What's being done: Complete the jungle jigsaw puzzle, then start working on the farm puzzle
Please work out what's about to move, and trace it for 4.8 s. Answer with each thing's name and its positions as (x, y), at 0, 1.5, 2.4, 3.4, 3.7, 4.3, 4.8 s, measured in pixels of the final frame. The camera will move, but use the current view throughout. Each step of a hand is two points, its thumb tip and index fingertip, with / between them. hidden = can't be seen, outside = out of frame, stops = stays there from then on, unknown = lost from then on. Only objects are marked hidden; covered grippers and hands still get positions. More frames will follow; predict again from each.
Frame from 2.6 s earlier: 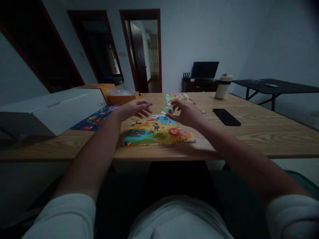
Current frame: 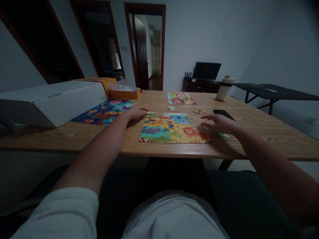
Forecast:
green puzzle piece: (223, 135) (185, 106) (173, 113) (187, 115) (190, 115) stops
left hand: (147, 115)/(149, 114) (173, 110)/(175, 108) (168, 116)/(173, 110) (168, 124)/(170, 120) (168, 124)/(169, 121) (168, 116)/(170, 113) (171, 112)/(170, 104)
right hand: (201, 124)/(200, 120) (185, 104)/(186, 102) (175, 115)/(174, 110) unknown

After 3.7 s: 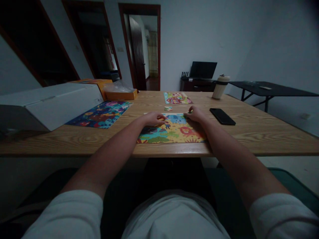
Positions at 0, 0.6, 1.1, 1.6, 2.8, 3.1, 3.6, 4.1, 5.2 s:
light blue puzzle piece: (168, 108) (168, 108) (167, 109) (158, 109) (158, 115) (158, 115) (158, 115) hidden hidden
yellow and dark green puzzle piece: (196, 110) (196, 110) (197, 111) (197, 112) (196, 111) (196, 111) (194, 112) (194, 112) (193, 118)
left hand: (165, 124)/(167, 121) (165, 116)/(167, 113) (168, 113)/(167, 104) (156, 110)/(157, 104) (155, 116)/(155, 115) (154, 117)/(155, 116) (154, 117)/(155, 116) (162, 118)/(161, 112) unknown
right hand: (185, 114)/(189, 112) (193, 111)/(195, 109) (193, 112)/(201, 108) (193, 113)/(199, 110) (193, 114)/(198, 112) (194, 113)/(194, 110) (192, 113)/(192, 111) (193, 115)/(196, 114) (191, 116)/(192, 113)

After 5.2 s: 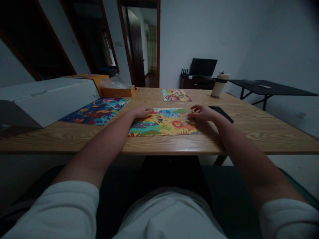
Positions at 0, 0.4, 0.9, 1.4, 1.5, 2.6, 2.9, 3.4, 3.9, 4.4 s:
yellow and dark green puzzle piece: (191, 116) (192, 117) (197, 116) (185, 115) (185, 115) (183, 115) (183, 115) (183, 115) (184, 116) hidden
yellow patterned puzzle piece: hidden hidden hidden hidden hidden hidden hidden hidden (198, 116) (187, 119)
right hand: (189, 114)/(191, 111) (194, 121)/(190, 115) (198, 119)/(196, 111) (183, 118)/(182, 118) (183, 117)/(182, 118) (181, 119)/(178, 115) (180, 119)/(178, 115) (186, 117)/(183, 113) (196, 120)/(196, 114) (189, 119)/(187, 117)

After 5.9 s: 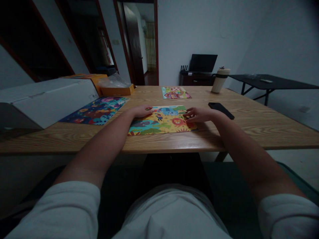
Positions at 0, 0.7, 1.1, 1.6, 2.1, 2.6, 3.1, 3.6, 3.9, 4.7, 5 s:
jungle jigsaw puzzle: (163, 119) (163, 119) (163, 119) (164, 121) (162, 121) (165, 122) (163, 119) (156, 119) (143, 124) (147, 101) (148, 96)
left hand: (154, 112)/(153, 108) (154, 112)/(153, 108) (156, 113)/(153, 107) (155, 114)/(152, 108) (159, 114)/(156, 109) (150, 110)/(148, 105) (157, 123)/(161, 116) (153, 125)/(152, 118) (144, 137)/(142, 127) unknown
right hand: (186, 122)/(183, 117) (183, 115)/(182, 110) (170, 121)/(171, 113) (170, 119)/(171, 111) (167, 118)/(170, 111) (178, 109)/(178, 107) (185, 104)/(186, 105) (188, 95)/(189, 96) (185, 97)/(185, 97) (183, 101)/(181, 104) (176, 107)/(174, 110)

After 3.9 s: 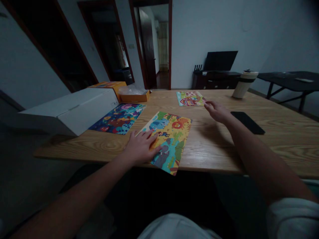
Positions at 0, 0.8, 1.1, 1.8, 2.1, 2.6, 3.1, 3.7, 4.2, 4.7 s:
jungle jigsaw puzzle: (164, 138) (165, 110) (165, 104) (166, 98) (163, 100) stops
farm jigsaw puzzle: (191, 98) (191, 98) (191, 98) (191, 98) (191, 98) (189, 98) (196, 107) (190, 125) (188, 125) (189, 128)
right hand: (204, 105)/(203, 104) (202, 109)/(199, 111) (194, 117)/(191, 118) (183, 128)/(182, 130) (189, 119)/(186, 119) (187, 104)/(188, 105) (191, 114)/(194, 115) (212, 108)/(211, 108) (215, 108)/(213, 109) (210, 116)/(210, 118)

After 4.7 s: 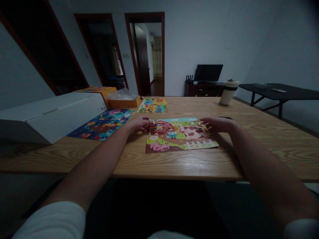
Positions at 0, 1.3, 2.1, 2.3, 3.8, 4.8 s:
farm jigsaw puzzle: (179, 134) (177, 134) (171, 139) stops
farm puzzle section with cow and fence: hidden (204, 130) (185, 125) (184, 126) (176, 116) (176, 118)
left hand: (154, 122)/(154, 123) (150, 119)/(149, 120) (182, 127)/(181, 120) (180, 128)/(179, 120) (175, 117)/(171, 109) (178, 126)/(179, 116)
right hand: (200, 121)/(200, 124) (198, 117)/(197, 108) (185, 108)/(189, 102) (185, 108)/(190, 102) (181, 114)/(182, 110) (174, 119)/(175, 117)

